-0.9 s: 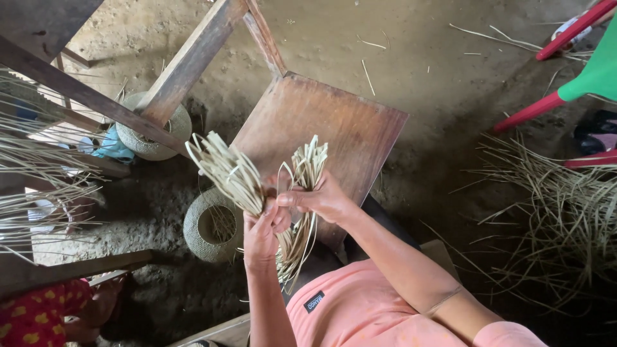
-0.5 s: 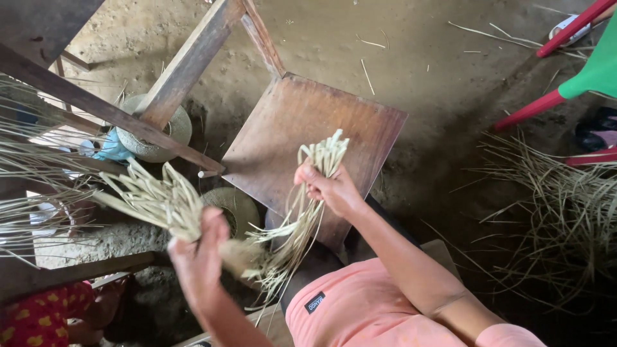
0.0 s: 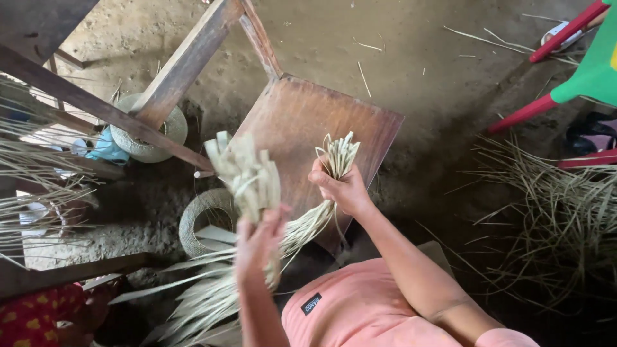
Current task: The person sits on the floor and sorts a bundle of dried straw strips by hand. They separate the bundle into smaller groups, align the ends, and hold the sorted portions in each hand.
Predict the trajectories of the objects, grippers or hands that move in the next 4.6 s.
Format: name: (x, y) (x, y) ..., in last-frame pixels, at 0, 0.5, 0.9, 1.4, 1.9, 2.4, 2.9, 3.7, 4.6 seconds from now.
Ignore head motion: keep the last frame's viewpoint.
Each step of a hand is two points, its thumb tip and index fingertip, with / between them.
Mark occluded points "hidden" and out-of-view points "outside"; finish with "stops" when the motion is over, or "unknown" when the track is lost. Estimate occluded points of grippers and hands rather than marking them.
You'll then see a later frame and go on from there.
bundle of dried straw strips: (254, 198) (282, 192) (283, 200) (263, 199) (261, 195) (262, 192) (266, 191) (262, 197) (255, 197)
bundle of dried straw strips: (335, 173) (337, 178) (336, 175) (335, 170) (336, 171) (327, 177) (318, 181) (339, 168) (334, 173)
left hand: (271, 208)/(284, 207) (276, 201)/(307, 204) (314, 221)/(309, 216) (290, 213)/(293, 215) (287, 208)/(288, 214) (288, 203)/(288, 207) (294, 198)/(294, 200) (287, 207)/(289, 211) (282, 201)/(287, 204)
right hand: (310, 172)/(317, 177) (303, 189)/(306, 165) (303, 185)/(303, 152) (303, 173)/(306, 169) (305, 173)/(303, 159) (298, 181)/(299, 178) (280, 196)/(289, 196) (308, 160)/(317, 171) (314, 163)/(306, 172)

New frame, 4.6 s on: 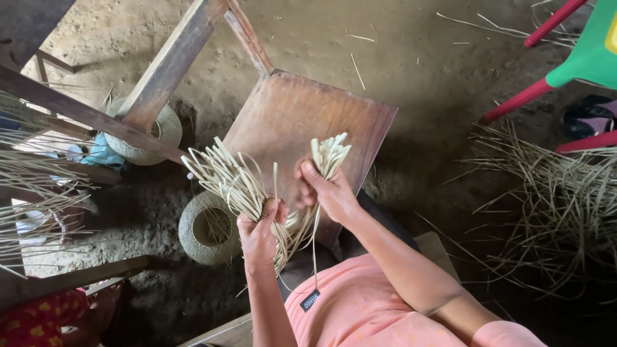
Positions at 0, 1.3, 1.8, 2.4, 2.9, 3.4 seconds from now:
bundle of dried straw strips: (246, 199) (259, 203) (254, 201) (247, 204) (252, 202) (235, 205)
bundle of dried straw strips: (324, 171) (322, 177) (317, 180) (312, 177) (303, 189) (323, 173)
left hand: (274, 202)/(279, 204) (288, 212)/(291, 208) (284, 212)/(289, 208) (279, 213)/(282, 213) (286, 217)/(281, 199) (259, 210)/(267, 214)
right hand: (303, 162)/(295, 171) (287, 174)/(285, 173) (291, 179)/(287, 178) (284, 182)/(283, 173) (265, 208)/(271, 204) (299, 167)/(292, 185)

